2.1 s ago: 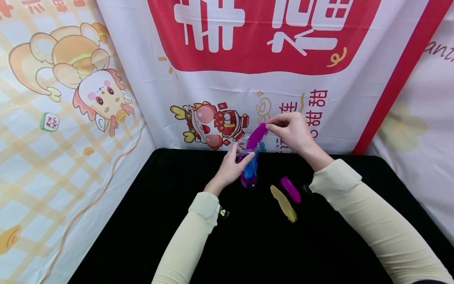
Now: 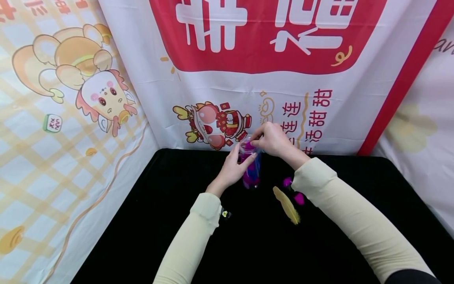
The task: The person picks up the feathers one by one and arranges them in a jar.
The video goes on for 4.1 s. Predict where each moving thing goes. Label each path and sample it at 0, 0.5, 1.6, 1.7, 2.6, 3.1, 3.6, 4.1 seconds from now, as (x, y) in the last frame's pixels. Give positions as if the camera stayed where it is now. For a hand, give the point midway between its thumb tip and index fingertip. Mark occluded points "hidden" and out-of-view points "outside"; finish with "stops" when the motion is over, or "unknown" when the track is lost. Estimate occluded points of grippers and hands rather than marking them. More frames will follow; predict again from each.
purple feather: (249, 158) (249, 162) (250, 173) stops
right hand: (247, 143) (247, 144) (253, 144) (254, 145) (264, 148) (268, 151) (272, 152) (276, 153)

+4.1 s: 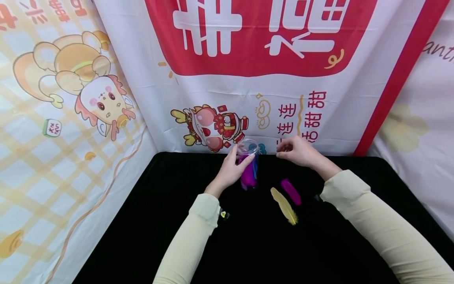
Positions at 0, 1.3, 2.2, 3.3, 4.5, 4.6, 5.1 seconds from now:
right hand: (273, 154) (278, 163) (278, 170) (280, 181) stops

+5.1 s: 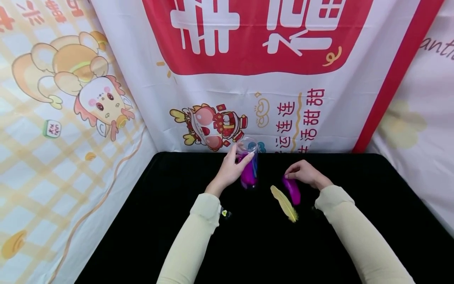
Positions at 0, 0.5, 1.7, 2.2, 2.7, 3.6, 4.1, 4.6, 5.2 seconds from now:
purple feather: (293, 189) (293, 189) (289, 173) (286, 166) (283, 161) (279, 151) (275, 143) (272, 140) (267, 135)
right hand: (282, 176) (280, 175) (284, 158) (282, 149) (281, 145) (278, 134) (276, 128) (274, 123) (268, 118)

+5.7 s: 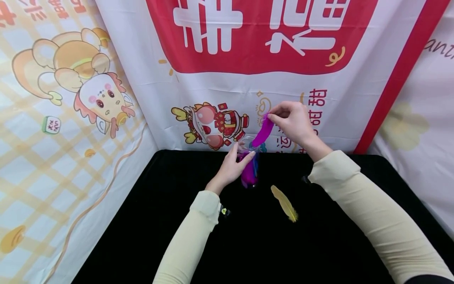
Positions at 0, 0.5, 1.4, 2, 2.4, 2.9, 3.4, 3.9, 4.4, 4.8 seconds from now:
purple feather: (264, 133) (260, 138) (254, 134) (253, 142) (253, 147) (251, 154) (250, 159) (250, 170) stops
right hand: (265, 115) (258, 122) (254, 118) (250, 127) (250, 132) (249, 138) (248, 142) (249, 140) (251, 139) (256, 141)

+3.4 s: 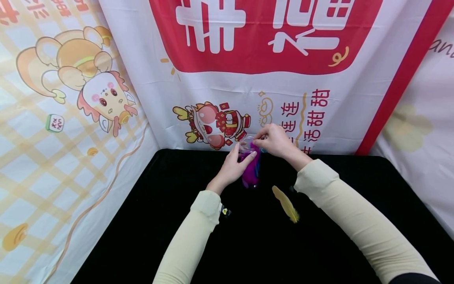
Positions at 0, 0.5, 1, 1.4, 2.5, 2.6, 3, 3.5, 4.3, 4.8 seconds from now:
purple feather: (252, 159) (252, 170) stops
right hand: (250, 142) (251, 140) (253, 139) (258, 141) (274, 165) (276, 168) (282, 188) (285, 209) (289, 214) (291, 213)

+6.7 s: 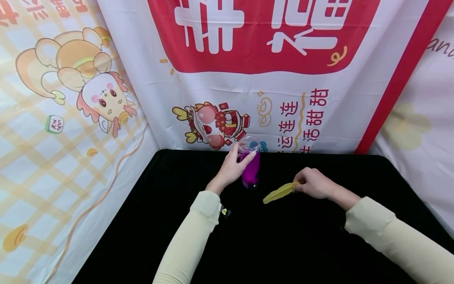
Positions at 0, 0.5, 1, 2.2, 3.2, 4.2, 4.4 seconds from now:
yellow feather: (280, 192) (279, 189) (278, 187) (281, 176) (282, 163) (276, 149) (274, 147)
right hand: (290, 188) (286, 181) (283, 177) (284, 160) (282, 142) (279, 129) (277, 128)

